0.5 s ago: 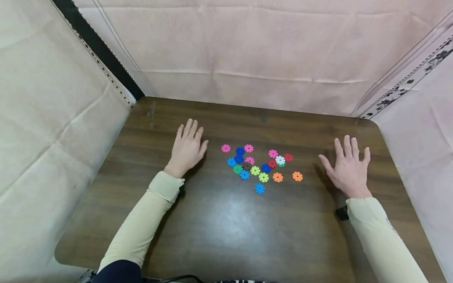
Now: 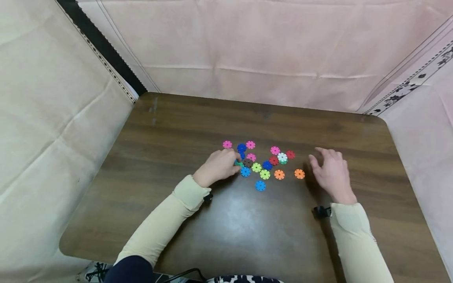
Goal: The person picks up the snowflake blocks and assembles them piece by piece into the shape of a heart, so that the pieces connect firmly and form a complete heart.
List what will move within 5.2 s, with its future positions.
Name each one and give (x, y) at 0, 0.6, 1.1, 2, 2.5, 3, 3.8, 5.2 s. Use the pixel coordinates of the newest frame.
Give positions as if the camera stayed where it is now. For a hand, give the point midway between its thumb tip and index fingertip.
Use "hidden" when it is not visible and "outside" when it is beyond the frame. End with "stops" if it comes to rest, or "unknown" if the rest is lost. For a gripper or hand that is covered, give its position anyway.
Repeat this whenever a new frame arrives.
light blue snowflake block: (246, 171) (247, 172) (246, 172) (247, 173) (256, 163) (261, 163) stops
orange snowflake block: (279, 175) (279, 174) (280, 173) (279, 171) (273, 164) (271, 163) stops
left hand: (238, 165) (244, 170) (244, 172) (245, 172) (256, 163) (260, 160) stops
right hand: (312, 153) (277, 175) (277, 174) (277, 172) (272, 165) (270, 165) stops

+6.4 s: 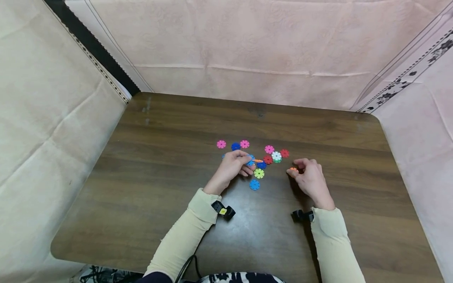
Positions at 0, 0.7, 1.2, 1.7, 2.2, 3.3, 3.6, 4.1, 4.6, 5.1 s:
orange snowflake block: (293, 171) (291, 168) (273, 165) (272, 164) (271, 164) (269, 163) (269, 163) (269, 163) (268, 165) (274, 161)
right hand: (291, 168) (283, 169) (273, 163) (272, 162) (271, 162) (269, 162) (268, 162) (269, 161) (266, 161) (274, 157)

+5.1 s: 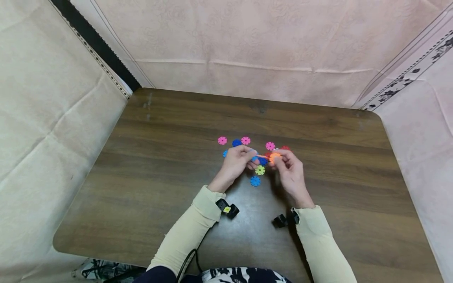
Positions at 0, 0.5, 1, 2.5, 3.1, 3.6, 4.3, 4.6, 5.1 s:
orange snowflake block: (262, 156) (257, 162) (255, 166) (257, 168) (255, 167) (250, 166) (247, 162) stops
orange snowflake block: (274, 158) (272, 156) (266, 158) (266, 159) (265, 160) (262, 159) (258, 156) stops
right hand: (275, 154) (269, 154) (264, 159) (263, 159) (262, 161) (261, 161) (286, 155) (288, 157) (285, 153)

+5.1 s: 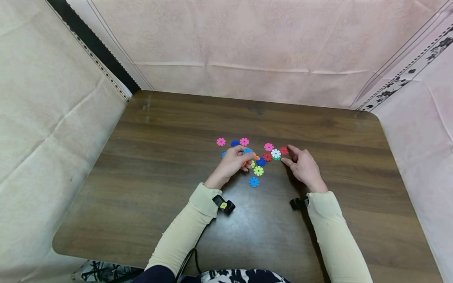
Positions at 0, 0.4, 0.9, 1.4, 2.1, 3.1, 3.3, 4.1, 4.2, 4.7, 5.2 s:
red snowflake block: (284, 151) (286, 155) (290, 158) (291, 162) (278, 160) (267, 158) stops
right hand: (284, 153) (284, 155) (286, 159) (287, 162) (274, 161) (265, 157) stops

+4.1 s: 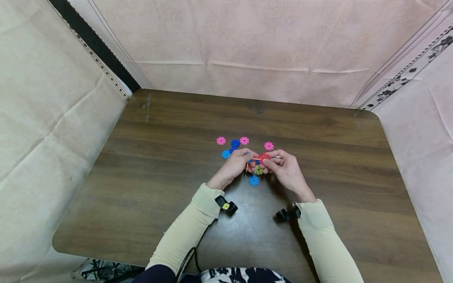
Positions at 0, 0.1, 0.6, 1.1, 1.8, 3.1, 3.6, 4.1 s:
light blue snowflake block: (250, 159) (250, 159) (251, 159) (250, 158) (251, 149) (262, 173) (251, 164) (246, 162)
orange snowflake block: (247, 167) (247, 167) (248, 168) (248, 167) (248, 158) (269, 170) (259, 159) (253, 157)
red snowflake block: (265, 159) (265, 159) (265, 158) (265, 158) (267, 154) (258, 157) (245, 149) (238, 147)
left hand: (256, 156) (256, 156) (256, 156) (256, 154) (251, 151) (263, 165) (253, 157) (246, 153)
right hand: (263, 159) (263, 158) (263, 157) (264, 156) (267, 153) (263, 153) (261, 162) (257, 169)

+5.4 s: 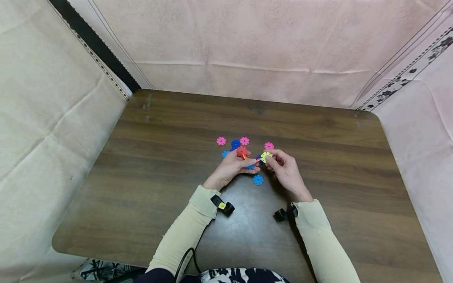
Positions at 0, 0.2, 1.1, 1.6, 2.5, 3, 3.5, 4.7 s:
lime green snowflake block: (265, 157) (266, 157) (264, 158) (263, 158) (266, 156) (264, 156) (262, 153) (256, 153)

